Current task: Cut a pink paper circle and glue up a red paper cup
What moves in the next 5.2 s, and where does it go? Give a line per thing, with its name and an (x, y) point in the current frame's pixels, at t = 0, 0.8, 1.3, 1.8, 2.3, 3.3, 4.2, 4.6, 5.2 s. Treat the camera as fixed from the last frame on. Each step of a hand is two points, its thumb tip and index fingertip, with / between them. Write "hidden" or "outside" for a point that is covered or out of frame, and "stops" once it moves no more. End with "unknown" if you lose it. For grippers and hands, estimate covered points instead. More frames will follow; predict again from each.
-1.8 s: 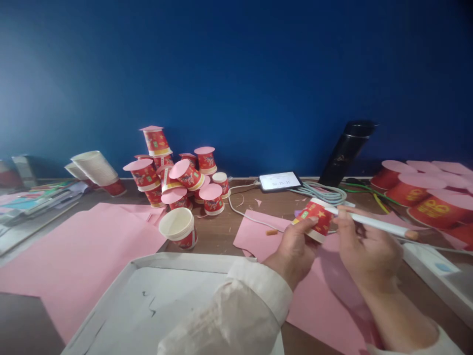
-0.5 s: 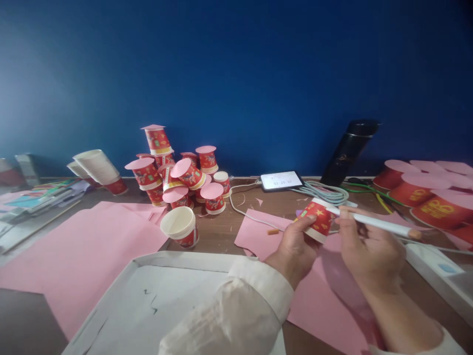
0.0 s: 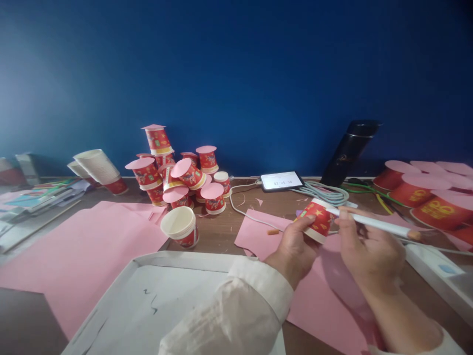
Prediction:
white marker with orange end: (374, 222) (374, 222) (375, 222) (374, 223) (372, 223) (368, 223) (368, 223) (363, 225) (352, 224)
right hand: (345, 212)/(338, 209) (345, 212)/(339, 209) (347, 212)/(340, 209) (345, 213)/(338, 210) (343, 214)/(338, 210) (341, 214)/(336, 213) (340, 214)/(334, 213) (336, 216)/(331, 211) (329, 216)/(322, 215)

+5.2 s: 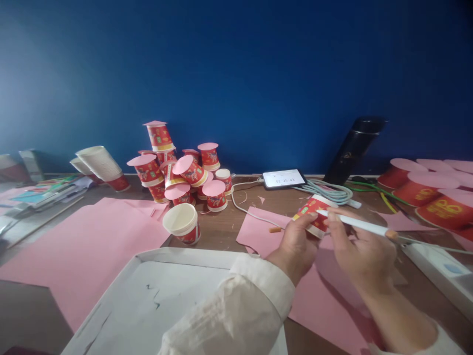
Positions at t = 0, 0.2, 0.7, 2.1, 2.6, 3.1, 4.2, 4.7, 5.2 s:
white marker with orange end: (356, 223) (356, 223) (357, 223) (362, 223) (362, 223) (366, 223) hidden hidden (376, 229)
left hand: (317, 214)/(314, 210) (316, 214)/(315, 210) (315, 213)/(314, 209) (309, 211)/(307, 207) (309, 210)/(308, 206) (308, 209)/(305, 204) (332, 219)/(328, 214) (322, 214)/(316, 209) (330, 214)/(324, 208)
right hand: (332, 215)/(325, 213) (332, 214)/(327, 212) (333, 215)/(328, 211) (335, 213)/(331, 209) (336, 213)/(331, 210) (339, 213)/(335, 209) (339, 202)/(327, 204) unknown

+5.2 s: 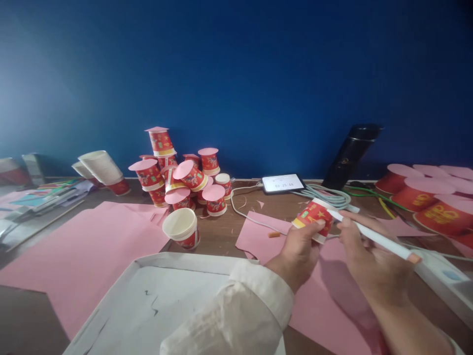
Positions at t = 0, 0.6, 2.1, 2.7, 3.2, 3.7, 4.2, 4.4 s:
left hand: (328, 219)/(322, 214) (331, 220)/(325, 214) (321, 219)/(315, 214) (317, 218)/(312, 214) (316, 217)/(311, 214) (315, 219)/(311, 214) (318, 221)/(314, 214) (319, 221)/(314, 215)

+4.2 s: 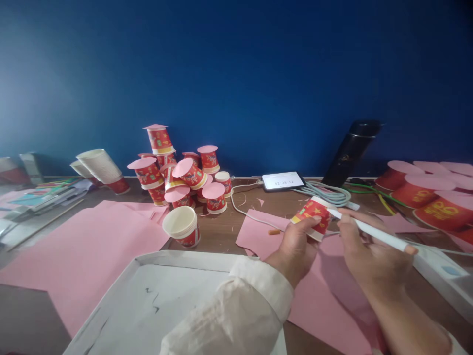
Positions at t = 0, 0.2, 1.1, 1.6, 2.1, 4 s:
white marker with orange end: (371, 231) (370, 230) (366, 230) (364, 229) (380, 231) (360, 225)
right hand: (348, 216)/(340, 211) (347, 217)/(340, 211) (343, 218)/(335, 216) (342, 219)/(333, 217) (361, 211)/(353, 200) (339, 204)/(332, 205)

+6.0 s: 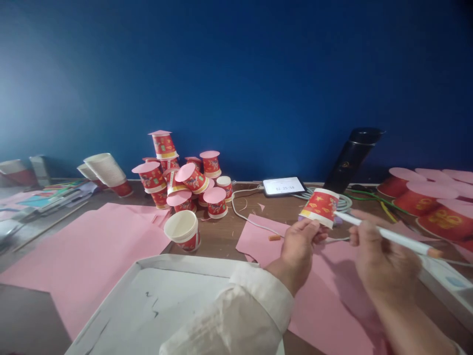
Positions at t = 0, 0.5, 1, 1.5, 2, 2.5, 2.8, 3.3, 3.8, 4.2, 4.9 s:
white marker with orange end: (386, 233) (366, 231) (364, 229) (363, 231) (365, 231) (373, 232) (372, 233) (366, 231) (364, 231) stops
right hand: (362, 219)/(350, 215) (345, 223)/(337, 221) (345, 221)/(336, 221) (344, 223)/(337, 221) (345, 222)/(338, 219) (350, 223)/(341, 219) (350, 223)/(340, 218) (345, 222)/(338, 217) stops

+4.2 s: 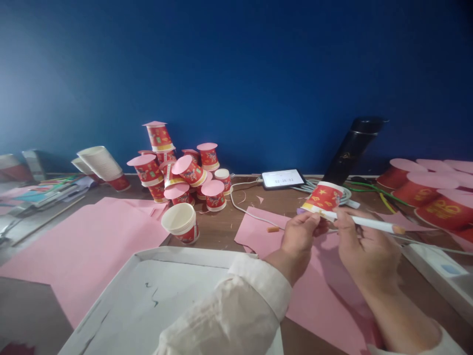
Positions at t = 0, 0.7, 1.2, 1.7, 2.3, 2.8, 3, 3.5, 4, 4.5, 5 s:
left hand: (325, 211)/(326, 218) (325, 209)/(325, 218) (325, 211)/(326, 220) (319, 207)/(320, 213) (317, 207)/(318, 213) (317, 206)/(317, 212) (316, 208)/(317, 211) (316, 208)/(318, 212) (316, 207)/(316, 213) (314, 208)/(316, 213) (311, 210)/(314, 212)

